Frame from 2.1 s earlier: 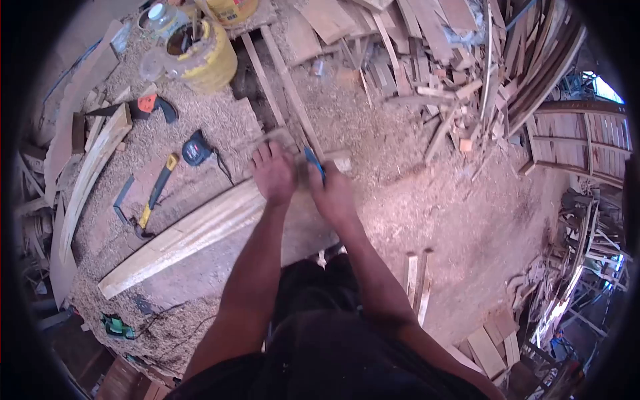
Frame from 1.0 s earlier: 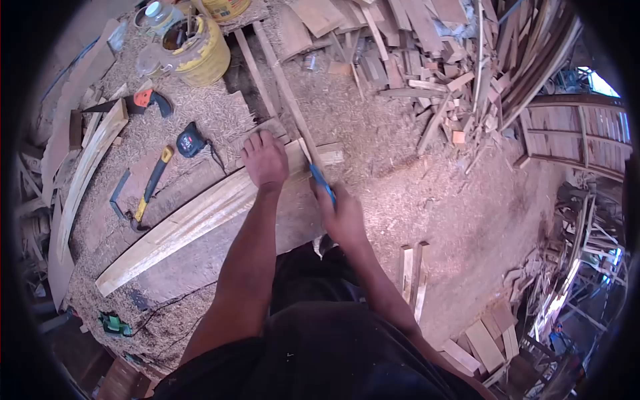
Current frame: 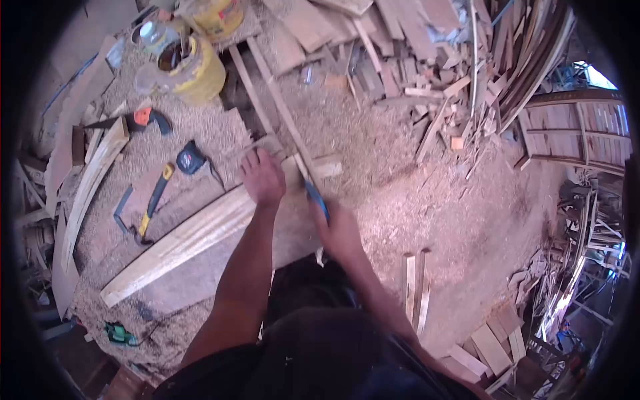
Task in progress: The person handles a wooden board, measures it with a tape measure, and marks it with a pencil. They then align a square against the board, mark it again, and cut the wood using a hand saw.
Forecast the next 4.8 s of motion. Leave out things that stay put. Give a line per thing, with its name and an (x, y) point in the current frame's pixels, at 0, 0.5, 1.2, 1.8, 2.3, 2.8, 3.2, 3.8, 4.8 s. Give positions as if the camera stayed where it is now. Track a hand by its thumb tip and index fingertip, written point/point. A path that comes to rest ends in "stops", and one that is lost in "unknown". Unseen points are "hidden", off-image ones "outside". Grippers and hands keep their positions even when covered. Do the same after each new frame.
hand saw with blue handle: (308, 184) (304, 176) (347, 258) (330, 223) (332, 228) (323, 211) (347, 251) (330, 225) (347, 232)
right hand: (321, 212)/(327, 210) (313, 198)/(322, 199) (353, 283)/(358, 271) (339, 250)/(344, 244) (341, 248)/(345, 243) (333, 232)/(337, 230) (356, 271)/(361, 271) (340, 248)/(346, 246) (359, 265)/(362, 249)

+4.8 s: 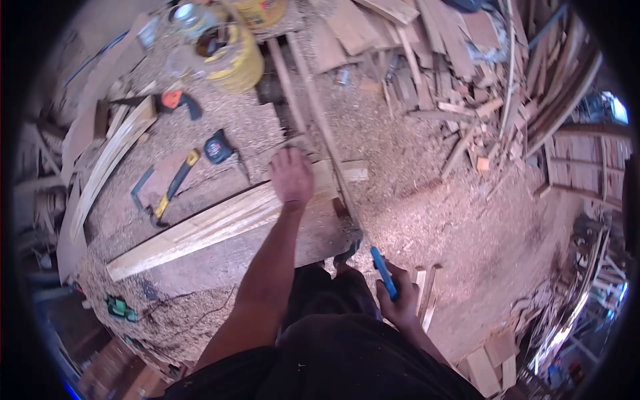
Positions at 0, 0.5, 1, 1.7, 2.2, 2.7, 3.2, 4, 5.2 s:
long pale wooden board: (220, 221) (180, 240) (146, 258) (147, 353) hidden (235, 380) (208, 270) (235, 265) (235, 265)
hand saw with blue handle: (370, 244) (196, 179) (189, 177) stops
dark tape measure with green tape: (218, 148) (218, 148) (218, 148) (218, 148) (218, 148) (218, 148) (218, 148) (221, 148) (284, 311)
yellow pencil: hidden hidden hidden hidden hidden hidden hidden (277, 372) (298, 312)
left hand: (304, 158)/(296, 154) (294, 220)/(288, 198) (168, 259)/(157, 263) (131, 320)/(141, 292) unknown
right hand: (379, 279)/(384, 263) (235, 193)/(208, 183) (233, 238)/(204, 211) (277, 307)/(251, 282) outside unknown

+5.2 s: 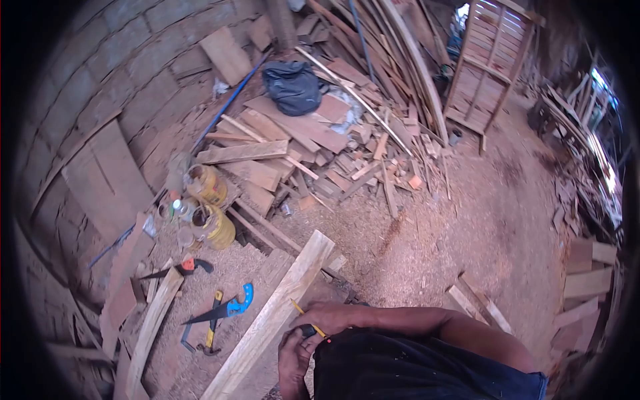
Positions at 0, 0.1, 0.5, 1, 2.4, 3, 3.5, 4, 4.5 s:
long pale wooden board: (268, 320) (268, 320) (268, 320) (268, 320) (232, 365) (239, 355) (243, 347) stops
dark tape measure with green tape: (307, 332) (308, 334) (362, 283) (287, 324) (278, 313) (292, 298) (305, 281) (306, 276) (300, 279)
yellow pencil: (311, 321) (315, 324) hidden hidden (284, 316) (291, 293) (302, 274) (305, 275) (298, 277)
left hand: (299, 332)/(302, 327) (298, 342)/(300, 339) (227, 399)/(226, 397) outside (255, 348)/(239, 336) (240, 377)/(215, 361) (287, 313)/(295, 313) (288, 295)/(298, 294) (289, 292)/(299, 284)
right hand: (313, 343)/(294, 327) (320, 344)/(302, 331) (376, 273)/(365, 272) (295, 325)/(284, 321) (285, 324)/(276, 317) (288, 301)/(289, 296) (300, 279)/(304, 275) (302, 278)/(302, 275) (294, 286)/(293, 277)

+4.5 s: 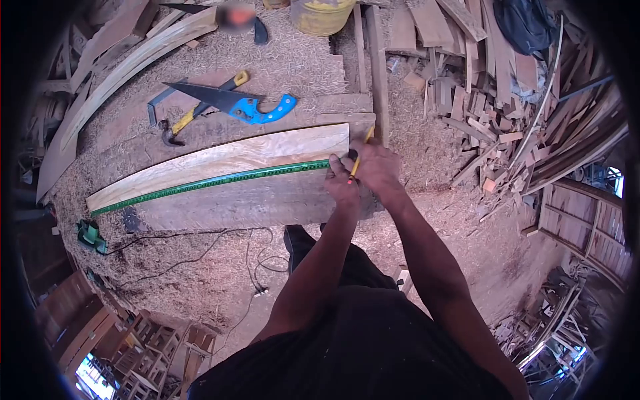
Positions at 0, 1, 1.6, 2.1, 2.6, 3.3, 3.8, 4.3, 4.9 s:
dark tape measure with green tape: (356, 156) (372, 166) (373, 166) (374, 165) (374, 165) (374, 163) (354, 163) (362, 168) (339, 157)
yellow pencil: (360, 156) (325, 170) (322, 166) (322, 165) (323, 165) (323, 162) (361, 169) (374, 172) (365, 173)
left hand: (329, 156)/(347, 157) (335, 159)/(349, 154) (335, 161)/(349, 159) (336, 160)/(351, 160) (335, 160)/(351, 162) (337, 159)/(353, 164) (336, 156)/(353, 164) (273, 175)/(288, 176) (171, 175)/(172, 171)
right hand: (346, 161)/(354, 148) (303, 164)/(302, 158) (301, 166)/(299, 159) (301, 166)/(299, 159) (302, 166)/(298, 158) (300, 165)/(298, 160) (347, 165)/(349, 153) (367, 178)/(348, 164) (358, 168)/(343, 150)

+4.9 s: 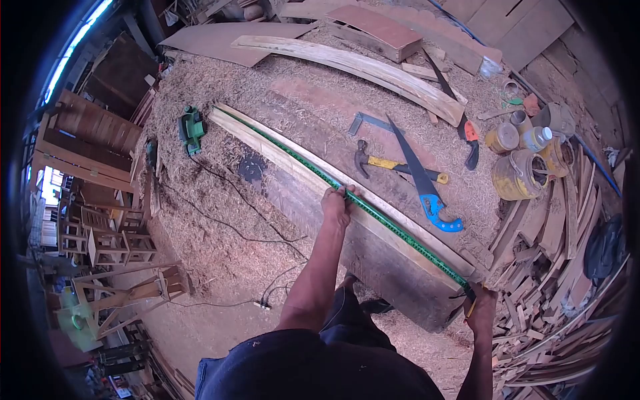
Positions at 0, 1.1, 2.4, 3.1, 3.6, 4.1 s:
long pale wooden board: (335, 192) (335, 192) (332, 180) (311, 194) (291, 179) (325, 228)
dark tape measure with green tape: (473, 291) (407, 281) (449, 321) (409, 255) (355, 206) (375, 225)
yellow pencil: (471, 308) hidden hidden hidden (348, 210) hidden
left hand: (339, 187)/(343, 185) (403, 259)/(410, 266) (362, 230)/(374, 214) (352, 244)/(363, 223) (338, 245)/(335, 216) (343, 229)/(351, 226)
right hand: (470, 302)/(470, 286) (406, 276)/(412, 268) (440, 317)/(441, 307) (394, 258)/(400, 248) (338, 207)/(350, 204) (357, 230)/(366, 223)

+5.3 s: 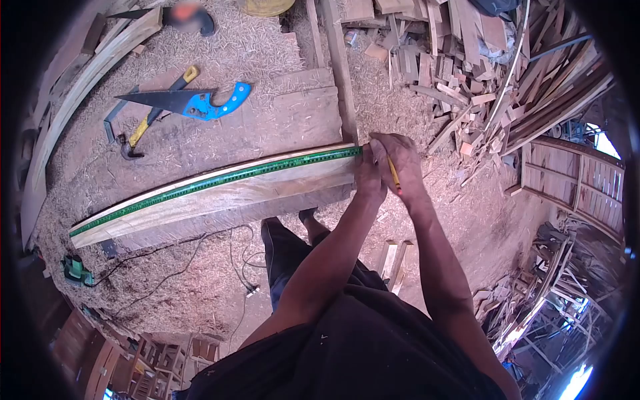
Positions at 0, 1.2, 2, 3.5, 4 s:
dark tape measure with green tape: (380, 148) (391, 154) stops
yellow pencil: (394, 173) (318, 170) (331, 165) (320, 166) (320, 165)
left hand: (368, 145)/(375, 141) (367, 148)/(375, 149) (366, 149)/(368, 151) (368, 149)/(375, 152) (368, 149)/(373, 154)
right hand: (374, 147)/(375, 138) (294, 167)/(290, 160) (305, 164)/(302, 156) (294, 166)/(292, 160) (294, 167)/(291, 160)

